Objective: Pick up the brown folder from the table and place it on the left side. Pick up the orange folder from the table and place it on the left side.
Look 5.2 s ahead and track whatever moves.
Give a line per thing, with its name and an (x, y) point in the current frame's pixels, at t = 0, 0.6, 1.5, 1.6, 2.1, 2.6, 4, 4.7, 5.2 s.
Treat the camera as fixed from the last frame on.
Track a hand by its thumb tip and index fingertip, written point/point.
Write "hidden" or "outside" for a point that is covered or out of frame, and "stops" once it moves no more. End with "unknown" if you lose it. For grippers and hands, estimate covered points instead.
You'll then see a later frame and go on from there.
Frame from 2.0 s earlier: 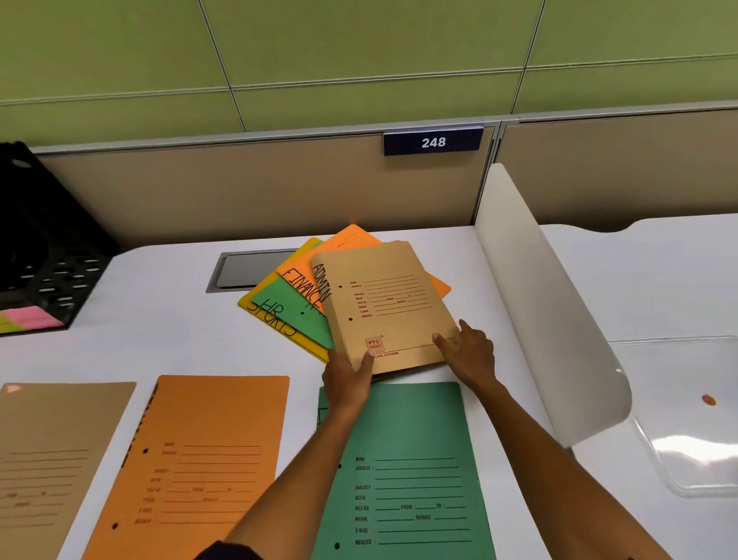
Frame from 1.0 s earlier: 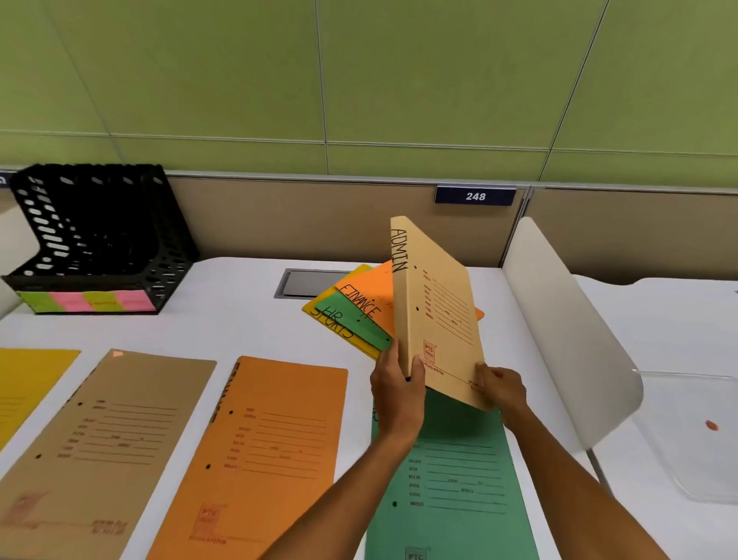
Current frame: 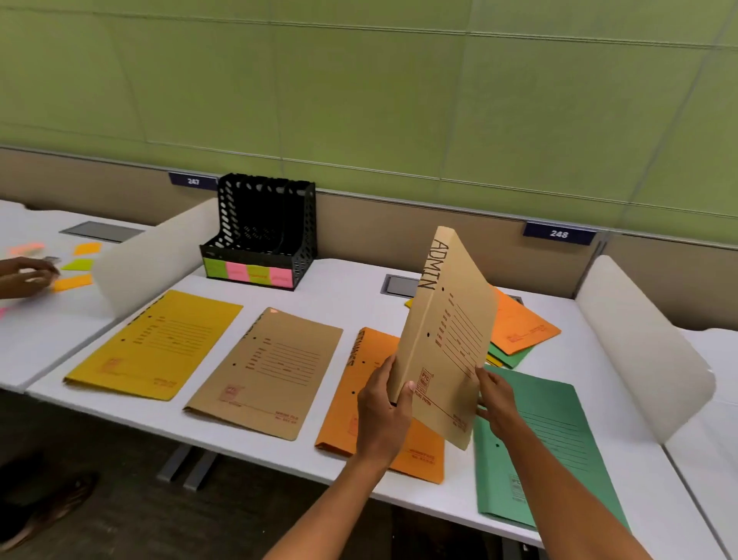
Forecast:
brown ADMIN folder: (447, 335) (362, 335) (297, 368) (296, 370) (292, 373) (279, 365) stops
left hand: (413, 379)/(398, 349) (309, 360)/(303, 338) (220, 366)/(217, 363) (215, 371)/(212, 368) (204, 376)/(209, 376) (224, 367)/(226, 349) (423, 406)/(415, 372) (476, 370)/(465, 345) (494, 354)/(482, 330)
right hand: (477, 368)/(478, 373) (396, 342)/(402, 345) (332, 365)/(331, 367) (325, 369)/(328, 370) (293, 367)/(316, 370) (279, 363)/(315, 352) (475, 400)/(517, 390) (507, 368)/(542, 363) (522, 350)/(549, 344)

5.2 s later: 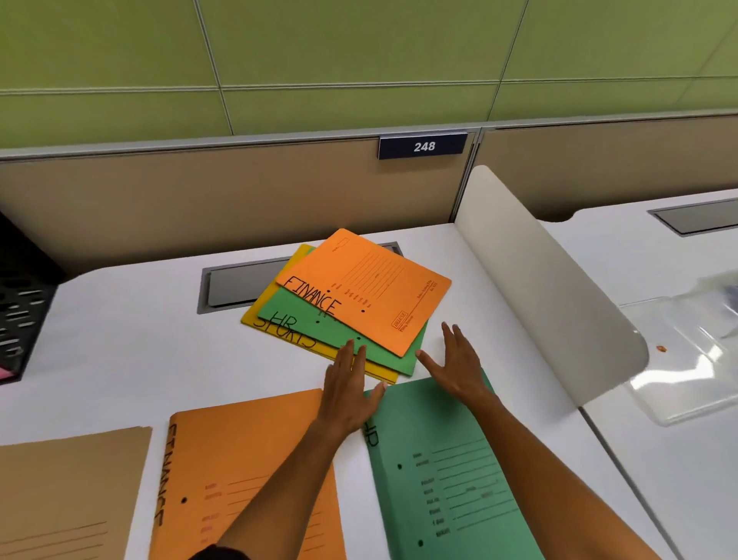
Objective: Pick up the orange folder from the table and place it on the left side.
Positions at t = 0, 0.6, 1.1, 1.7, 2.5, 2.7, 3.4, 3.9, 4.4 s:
orange FINANCE folder: (364, 289) (368, 290) (370, 291) (387, 281) (422, 328) (415, 388) (285, 542) outside (260, 525)
left hand: (384, 380)/(361, 342) (388, 332)/(356, 322) (389, 312)/(354, 320) (421, 317)/(389, 310) (478, 488)/(419, 443) outside outside outside outside
right hand: (417, 351)/(446, 323) (422, 289)/(441, 269) (426, 283)/(438, 274) (446, 307)/(445, 314) (467, 388)/(457, 383) (462, 439)/(454, 423) outside outside outside/(339, 531)

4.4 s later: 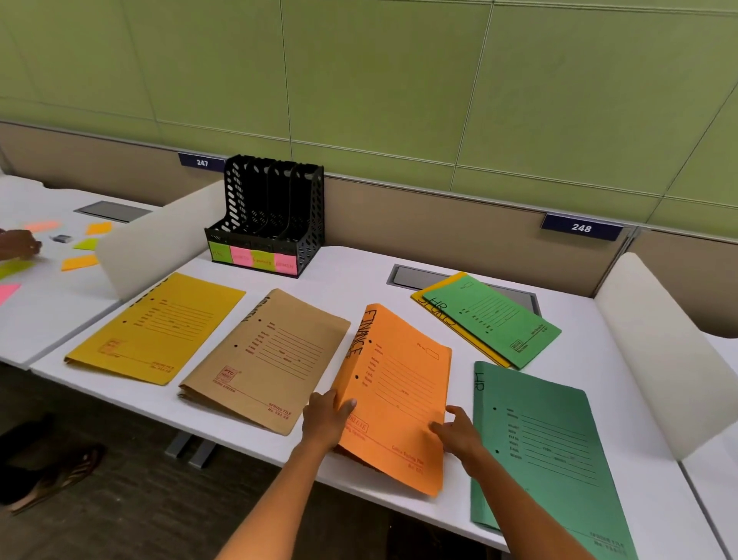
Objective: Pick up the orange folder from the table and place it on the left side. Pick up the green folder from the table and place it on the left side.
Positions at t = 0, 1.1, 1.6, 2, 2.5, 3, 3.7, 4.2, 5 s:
orange FINANCE folder: (394, 393) (377, 393) stops
bright green HR folder: (491, 319) (491, 319) (491, 319) (496, 316) (488, 317) (489, 310) (519, 283) (555, 317) (546, 413)
left hand: (356, 397)/(345, 404) (439, 355)/(428, 343) (500, 348)/(486, 338) (496, 344)/(478, 333) (493, 342)/(472, 328) (503, 326)/(480, 311) (542, 314)/(516, 286) (562, 369)/(534, 329) (535, 450)/(520, 414)
right hand: (429, 424)/(446, 408) (491, 350)/(494, 345) (539, 340)/(550, 334) (539, 334)/(551, 328) (541, 329)/(548, 338) (549, 335)/(544, 335) (551, 347)/(549, 350) (589, 399)/(583, 406) (652, 503)/(656, 506)

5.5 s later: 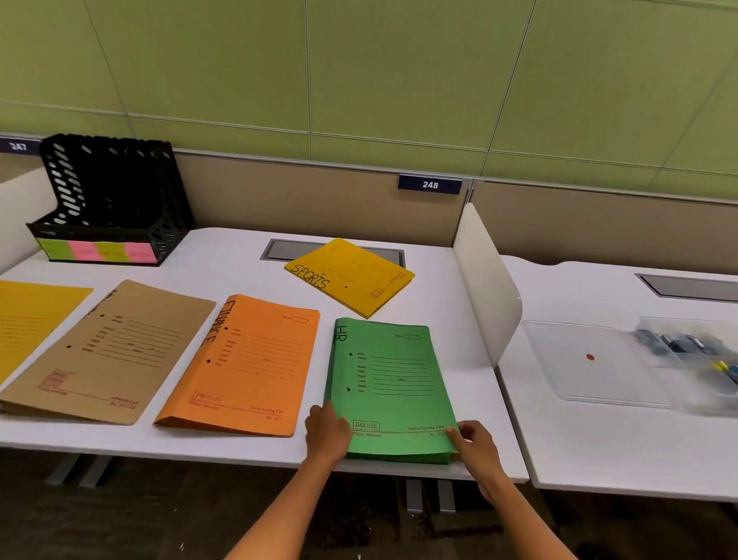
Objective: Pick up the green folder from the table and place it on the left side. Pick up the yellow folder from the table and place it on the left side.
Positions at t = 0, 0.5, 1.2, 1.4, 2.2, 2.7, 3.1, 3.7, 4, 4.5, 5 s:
yellow SPORTS folder: (349, 276) (349, 276) (349, 276) (349, 276) (349, 276) (351, 275) (352, 272) (354, 248) (375, 231) (367, 236) (258, 273)
left hand: (340, 418)/(337, 406) (337, 412)/(329, 394) (339, 360)/(328, 347) (344, 335)/(335, 327) (360, 299)/(343, 292) (359, 299)/(338, 291) (355, 283)/(331, 284) (362, 263)/(339, 252) (378, 251)/(362, 234) (356, 277)/(339, 251) (219, 343)/(183, 307)
right hand: (449, 429)/(452, 431) (449, 431)/(456, 421) (401, 372)/(424, 356) (400, 341)/(420, 329) (397, 282)/(412, 276) (394, 276)/(410, 268) (397, 287)/(407, 282) (392, 284)/(395, 291) (393, 272)/(390, 284) (380, 283)/(379, 292) (292, 315)/(296, 319)

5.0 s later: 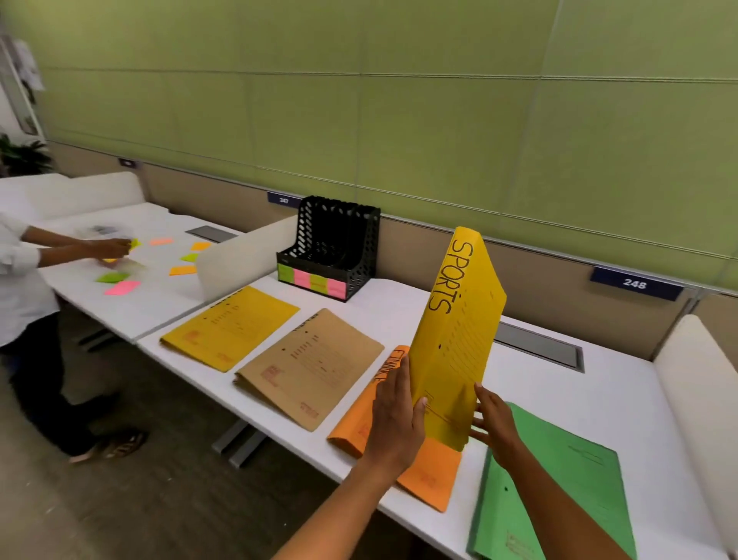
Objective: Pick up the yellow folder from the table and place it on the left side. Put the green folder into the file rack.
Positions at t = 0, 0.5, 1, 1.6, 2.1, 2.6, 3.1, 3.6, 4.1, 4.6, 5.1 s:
yellow SPORTS folder: (458, 337) (367, 322) (280, 290) (268, 293) (259, 322) (260, 338) (261, 339) (254, 328) stops
left hand: (425, 393)/(405, 352) (321, 388)/(296, 351) (229, 323)/(210, 298) (195, 289)/(193, 276) (187, 303)/(193, 298) (188, 312)/(193, 310) (195, 316)/(194, 302) (249, 333)/(251, 309) (312, 376)/(314, 338) (380, 427)/(390, 388) (460, 431)/(468, 401)
right hand: (475, 386)/(472, 390) (377, 363)/(380, 367) (285, 313)/(289, 321) (260, 301)/(269, 312) (240, 315)/(262, 325) (229, 331)/(249, 338) (223, 330)/(252, 320) (268, 339)/(301, 328) (339, 390)/(379, 381) (413, 446)/(465, 454) (488, 457)/(540, 472)

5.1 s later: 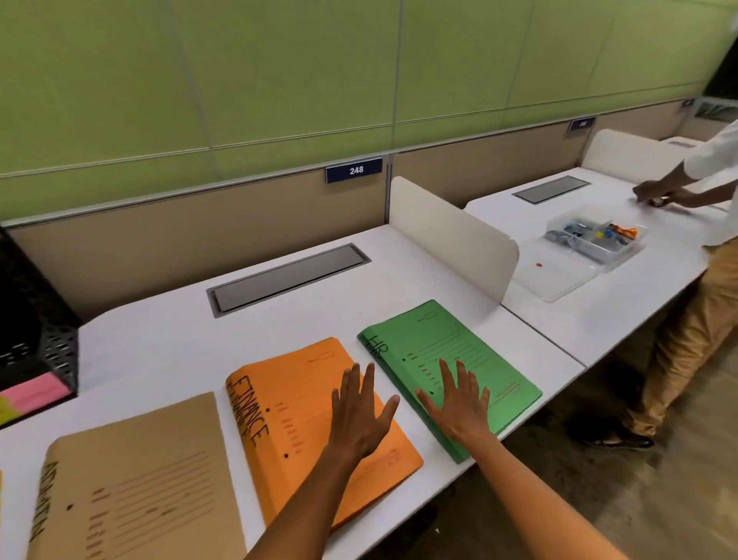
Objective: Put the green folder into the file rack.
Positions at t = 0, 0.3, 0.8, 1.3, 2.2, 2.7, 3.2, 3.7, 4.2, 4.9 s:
bright green HR folder: (450, 372) (450, 372) (453, 375) (452, 372) (316, 408) (121, 548) outside outside outside outside
left hand: (394, 395)/(368, 362) (415, 381)/(388, 355) (426, 374)/(406, 374) (445, 364)/(416, 366) (305, 435)/(217, 436) outside outside outside outside outside
right hand: (418, 388)/(445, 359) (445, 368)/(470, 347) (466, 345)/(484, 334) (479, 330)/(481, 341) (358, 344)/(350, 362) (190, 444)/(196, 453) (8, 457)/(43, 440) outside outside outside

